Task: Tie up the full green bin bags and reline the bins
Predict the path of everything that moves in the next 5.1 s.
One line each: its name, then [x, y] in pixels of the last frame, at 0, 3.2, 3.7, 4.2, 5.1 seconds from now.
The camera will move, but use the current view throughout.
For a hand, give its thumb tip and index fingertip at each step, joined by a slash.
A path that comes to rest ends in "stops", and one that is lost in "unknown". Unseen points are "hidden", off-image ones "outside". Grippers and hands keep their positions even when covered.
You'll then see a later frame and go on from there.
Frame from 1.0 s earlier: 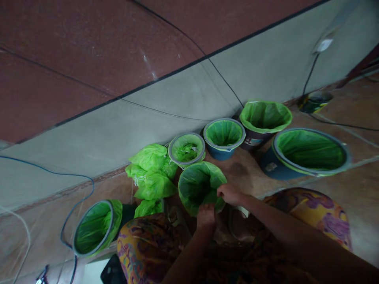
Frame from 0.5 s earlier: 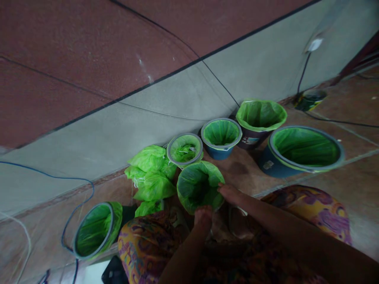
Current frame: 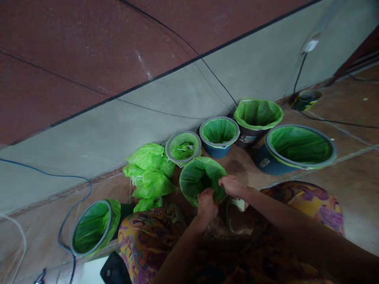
dark bin with green liner: [203, 183] [194, 193] stops
right hand: [225, 188]/[220, 187] [215, 203]/[215, 209] unknown

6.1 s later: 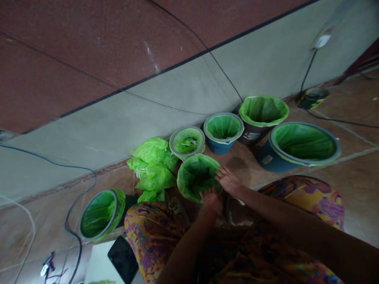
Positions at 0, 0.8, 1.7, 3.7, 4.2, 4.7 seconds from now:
grey bin rim ring: [187, 141] [187, 141] [187, 141] hidden [187, 145] [195, 182]
left hand: [220, 196]/[215, 188] [197, 202]/[200, 203] [193, 207]/[195, 203] unknown
right hand: [219, 181]/[216, 183] [217, 197]/[216, 200] [212, 203]/[211, 205] unknown

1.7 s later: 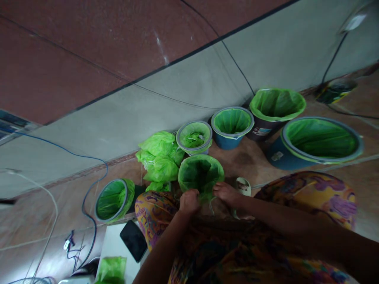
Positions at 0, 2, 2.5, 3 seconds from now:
grey bin rim ring: [194, 136] hidden [193, 139] [201, 175]

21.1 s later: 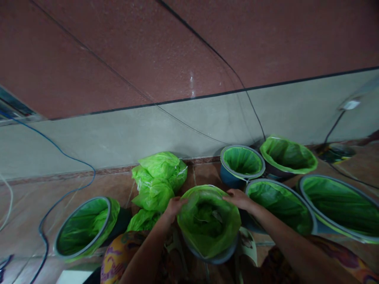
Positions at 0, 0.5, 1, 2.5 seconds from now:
left hand: [187, 199]/[189, 203] [184, 196]/[180, 190] unknown
right hand: [224, 198]/[226, 198] [228, 218]/[228, 213] [220, 211]/[220, 213] [225, 224]/[230, 226]

